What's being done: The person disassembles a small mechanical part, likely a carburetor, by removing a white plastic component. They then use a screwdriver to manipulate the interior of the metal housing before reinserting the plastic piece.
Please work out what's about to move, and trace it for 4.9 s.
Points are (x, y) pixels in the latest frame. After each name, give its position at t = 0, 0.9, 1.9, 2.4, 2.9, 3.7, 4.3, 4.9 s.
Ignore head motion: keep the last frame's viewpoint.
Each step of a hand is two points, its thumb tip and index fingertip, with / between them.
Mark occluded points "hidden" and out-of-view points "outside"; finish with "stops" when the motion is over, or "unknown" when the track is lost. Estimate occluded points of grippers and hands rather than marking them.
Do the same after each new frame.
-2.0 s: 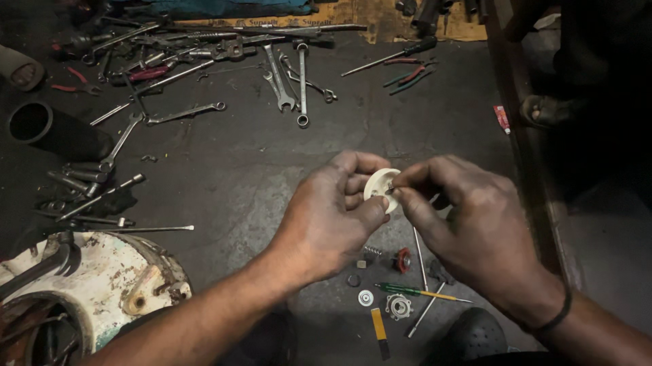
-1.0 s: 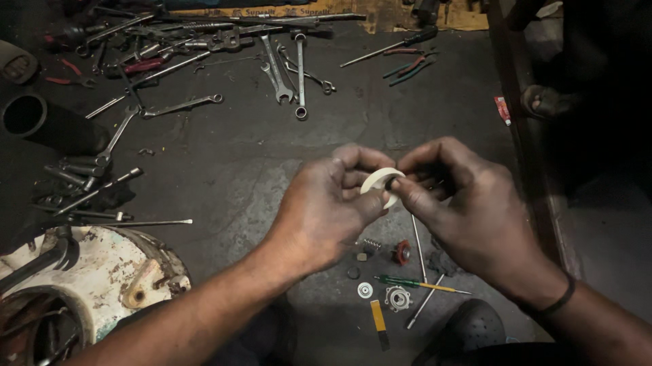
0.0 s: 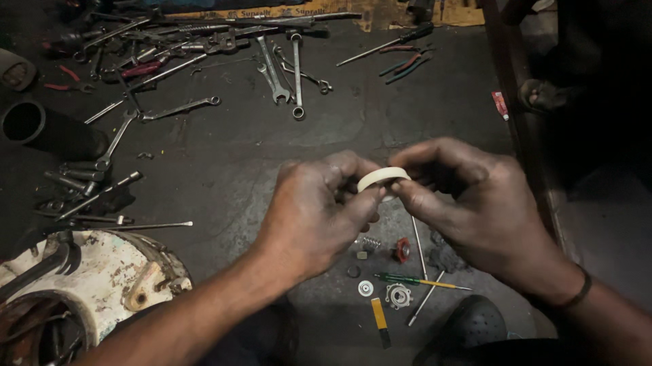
round white plastic valve disc: (383, 181) (384, 180) (383, 180) (382, 181) (382, 183) (383, 180) (372, 213) (386, 250)
left hand: (381, 191)/(387, 183) (381, 190)/(386, 181) (378, 192)/(382, 183) (380, 195)/(383, 188) (379, 198)/(382, 193) (392, 198)/(386, 188) (363, 211)/(373, 187) (383, 249)/(392, 219)
right hand: (401, 191)/(398, 166) (400, 187)/(395, 166) (397, 189)/(387, 165) (400, 189)/(389, 170) (401, 188)/(391, 173) (401, 187)/(389, 168) (404, 227)/(399, 198) (409, 257)/(403, 239)

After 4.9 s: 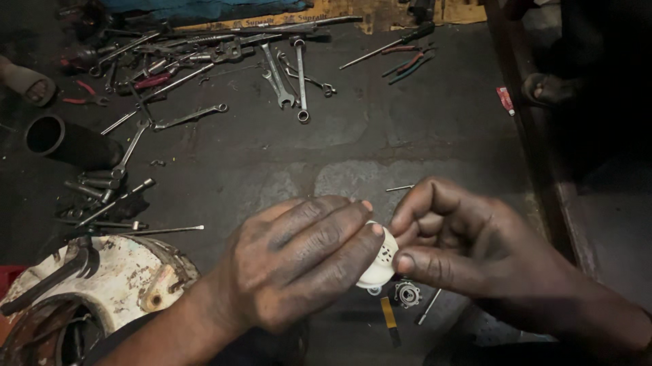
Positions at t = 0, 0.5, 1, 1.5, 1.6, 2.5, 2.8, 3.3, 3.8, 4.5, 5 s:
round white plastic valve disc: (378, 256) (370, 247) (370, 193) (381, 177) (379, 177) (377, 172) (381, 178) (383, 183) (385, 184) (370, 175) (371, 172)
left hand: (371, 256)/(377, 227) (349, 249)/(365, 218) (369, 203)/(352, 180) (377, 188)/(382, 189) (379, 184)/(385, 183) (379, 191)/(370, 191) (381, 200)/(373, 195) (385, 199)/(381, 200) (380, 189)/(389, 203) (372, 189)/(370, 190) (373, 190)/(369, 194)
right hand: (404, 262)/(398, 244) (396, 256)/(387, 233) (388, 223)/(403, 197) (392, 210)/(414, 192) (394, 209)/(413, 193) (398, 200)/(401, 180) (395, 205)/(409, 190) (391, 207)/(405, 196) (396, 203)/(410, 189) (389, 206)/(397, 190) (384, 207)/(391, 191)

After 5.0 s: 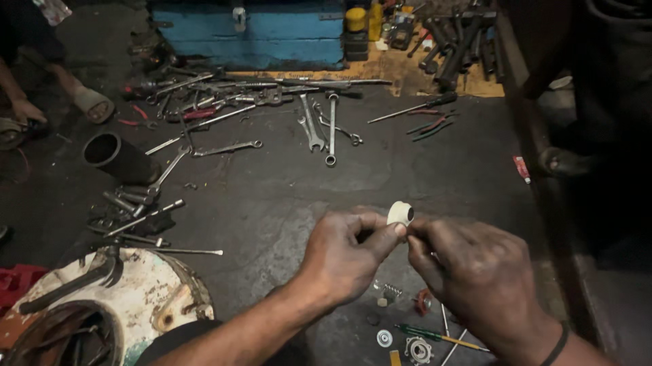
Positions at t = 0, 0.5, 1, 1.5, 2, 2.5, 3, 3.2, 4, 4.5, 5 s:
round white plastic valve disc: (400, 216) (413, 216) (407, 215) (409, 225) (411, 222) (415, 223) (417, 222) (421, 227) (413, 227) (417, 241) (415, 230)
left hand: (401, 231)/(395, 236) (415, 239)/(411, 234) (404, 232)/(400, 231) (397, 231)/(402, 233) (395, 222)/(404, 230) (394, 213)/(411, 217) (397, 217)/(408, 218) (403, 220)/(412, 219) (398, 217)/(412, 212) (407, 217)/(424, 230) (415, 230)/(419, 213)
right hand: (410, 246)/(417, 233) (415, 241)/(435, 230) (425, 238)/(437, 223) (432, 229)/(418, 221) (434, 226)/(416, 221) (433, 251)/(435, 231) (425, 258)/(425, 219) (423, 262)/(425, 219) (416, 259)/(422, 217) (427, 240)/(429, 225) (422, 233)/(428, 221)

